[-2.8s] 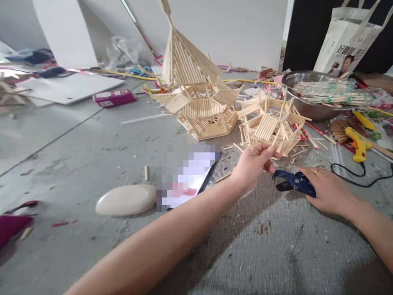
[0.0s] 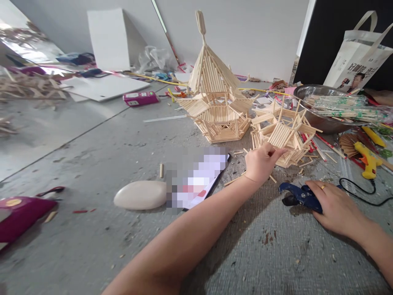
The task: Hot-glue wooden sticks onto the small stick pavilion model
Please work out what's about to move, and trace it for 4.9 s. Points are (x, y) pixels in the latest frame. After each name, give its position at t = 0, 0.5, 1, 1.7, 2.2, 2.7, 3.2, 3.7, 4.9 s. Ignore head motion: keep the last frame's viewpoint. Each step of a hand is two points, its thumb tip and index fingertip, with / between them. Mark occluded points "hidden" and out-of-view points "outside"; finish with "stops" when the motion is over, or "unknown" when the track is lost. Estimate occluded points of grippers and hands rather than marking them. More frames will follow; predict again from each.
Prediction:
yellow hot glue gun: (368, 159) (368, 159) (368, 159) (367, 156) outside (375, 127) (352, 151) (350, 155) (349, 156)
blue cutting pliers: (302, 197) (301, 196) (300, 198) (305, 206) stops
short wooden stick: (288, 140) (288, 140) (289, 151) (309, 186) (295, 171) (287, 160) (288, 159) (285, 160) (285, 160)
left hand: (284, 149)/(272, 160) (285, 149)/(278, 158) (290, 157)/(288, 164) (300, 191)/(299, 196) (289, 181)/(290, 187) (286, 167)/(285, 178) (285, 168)/(282, 179) (279, 168)/(280, 172) (278, 168)/(281, 174)
right hand: (315, 206)/(306, 184) (315, 206)/(305, 184) (303, 211)/(301, 184) (363, 156)/(367, 159) (383, 143)/(382, 148) (353, 148)/(353, 141) (343, 167)/(333, 168) (342, 170)/(334, 173) (342, 171)/(341, 183)

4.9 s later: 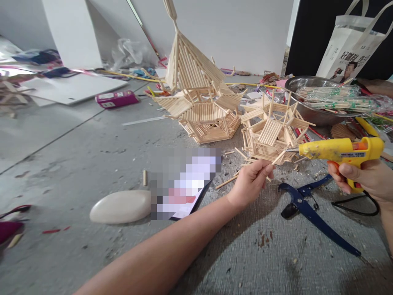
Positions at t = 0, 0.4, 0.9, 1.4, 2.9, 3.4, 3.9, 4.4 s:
yellow hot glue gun: (345, 152) (343, 153) (336, 154) (329, 145) (308, 143) stops
short wooden stick: (278, 158) (277, 158) (275, 156) (270, 148) stops
left hand: (271, 167)/(274, 172) (272, 166)/(274, 172) (271, 165)/(273, 171) (266, 161)/(266, 172) stops
right hand: (338, 167)/(336, 178) (336, 168)/(337, 180) (325, 168)/(322, 170) (321, 160)/(323, 163) (306, 158)/(319, 168) (307, 157)/(326, 170) (308, 158)/(337, 173) (306, 156)/(326, 169)

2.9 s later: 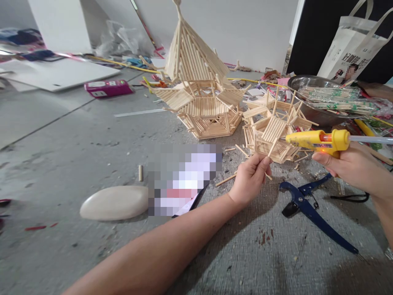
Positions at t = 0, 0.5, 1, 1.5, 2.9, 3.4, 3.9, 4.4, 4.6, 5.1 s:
yellow hot glue gun: (322, 142) (322, 141) (323, 142) (323, 142) (348, 143) (347, 143) (352, 139) (371, 127) (345, 132) (328, 133)
short wooden stick: (273, 147) (273, 146) (274, 147) (273, 147) (283, 136) stops
left hand: (270, 158)/(270, 169) (270, 158)/(269, 171) (270, 158)/(269, 169) (270, 159)/(269, 171) (284, 144)/(282, 156) (281, 141)/(280, 153) (280, 141)/(281, 152) (280, 141)/(280, 153) (281, 143)/(278, 153) (282, 145)/(278, 152)
right hand: (310, 158)/(322, 168) (311, 156)/(329, 170) (311, 157)/(340, 173) (311, 155)/(329, 169) (339, 155)/(334, 159) (339, 153)/(333, 156) (349, 148)/(339, 152) (364, 131)/(355, 136) (336, 143)/(332, 152) (319, 143)/(327, 158)

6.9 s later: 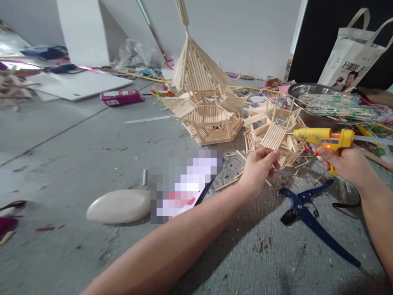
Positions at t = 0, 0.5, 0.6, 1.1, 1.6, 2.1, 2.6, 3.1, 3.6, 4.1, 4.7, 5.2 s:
yellow hot glue gun: (326, 138) (328, 137) (328, 137) (327, 138) (347, 133) (363, 132) (360, 134) (360, 133) (356, 135) (356, 137) (366, 132) (372, 132)
left hand: (281, 150)/(275, 161) (280, 150)/(275, 160) (280, 151)/(275, 160) (280, 150)/(275, 160) (273, 178)/(273, 180) (256, 173)/(261, 172) (263, 179)/(262, 177) (266, 174)/(264, 173) (245, 161)/(248, 164) (251, 166)/(256, 168) (280, 188)/(287, 177) (309, 173)/(307, 172)
right hand: (317, 149)/(322, 160) (318, 146)/(321, 156) (318, 145)/(321, 156) (317, 148)/(319, 156) (341, 142)/(329, 146) (363, 143)/(344, 144) (362, 144)/(342, 146) (362, 144)/(339, 140) (357, 146)/(339, 147) (359, 149)/(339, 147) (370, 145)/(349, 144) (375, 147)/(349, 137)

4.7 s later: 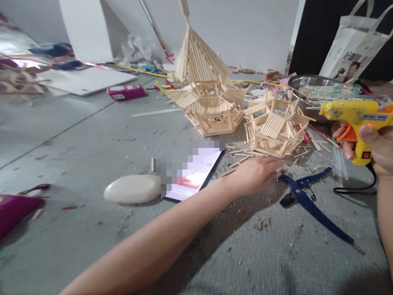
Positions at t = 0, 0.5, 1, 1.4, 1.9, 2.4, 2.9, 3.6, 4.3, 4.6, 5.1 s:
yellow hot glue gun: (359, 116) (364, 115) (366, 114) (365, 112) (354, 116) (335, 126) (323, 131) stops
short wooden stick: hidden hidden hidden (309, 151) (285, 135) (283, 130) stops
left hand: (278, 174)/(285, 165) (307, 162)/(306, 162) (310, 157)/(308, 157) (307, 156)/(306, 158) (284, 141)/(286, 149) (281, 137)/(282, 146) (281, 136)/(278, 146) (284, 138)/(280, 145) (282, 140)/(283, 147) stops
right hand: (362, 127)/(343, 128) (366, 128)/(343, 122) (368, 127)/(350, 128) (366, 125)/(346, 126) (353, 127)/(341, 131) (324, 137)/(322, 142) (313, 141)/(313, 146) (312, 141)/(312, 146) (315, 140)/(314, 147) (313, 141)/(315, 149) (312, 141)/(314, 149)

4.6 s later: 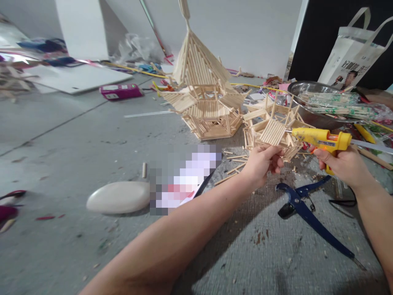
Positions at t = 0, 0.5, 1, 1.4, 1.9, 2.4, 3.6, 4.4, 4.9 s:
yellow hot glue gun: (324, 139) (323, 139) (321, 139) (321, 139) (321, 140) (321, 140) (343, 134) (352, 136) (353, 136)
short wooden stick: (282, 138) (282, 137) (282, 138) (282, 138) (282, 138) (282, 138) (290, 145) stops
left hand: (280, 147)/(282, 155) (282, 147)/(283, 155) (282, 147)/(279, 154) (283, 148)/(279, 155) (284, 148)/(279, 153) (283, 144)/(276, 153) (286, 153)/(284, 163) (286, 152)/(285, 160) (284, 152)/(285, 160)
right hand: (314, 149)/(315, 157) (312, 149)/(314, 157) (311, 150)/(311, 155) (310, 150)/(312, 157) (310, 150)/(311, 155) (310, 150)/(311, 155) (339, 140)/(332, 148) (354, 143)/(340, 146) (352, 144)/(340, 148)

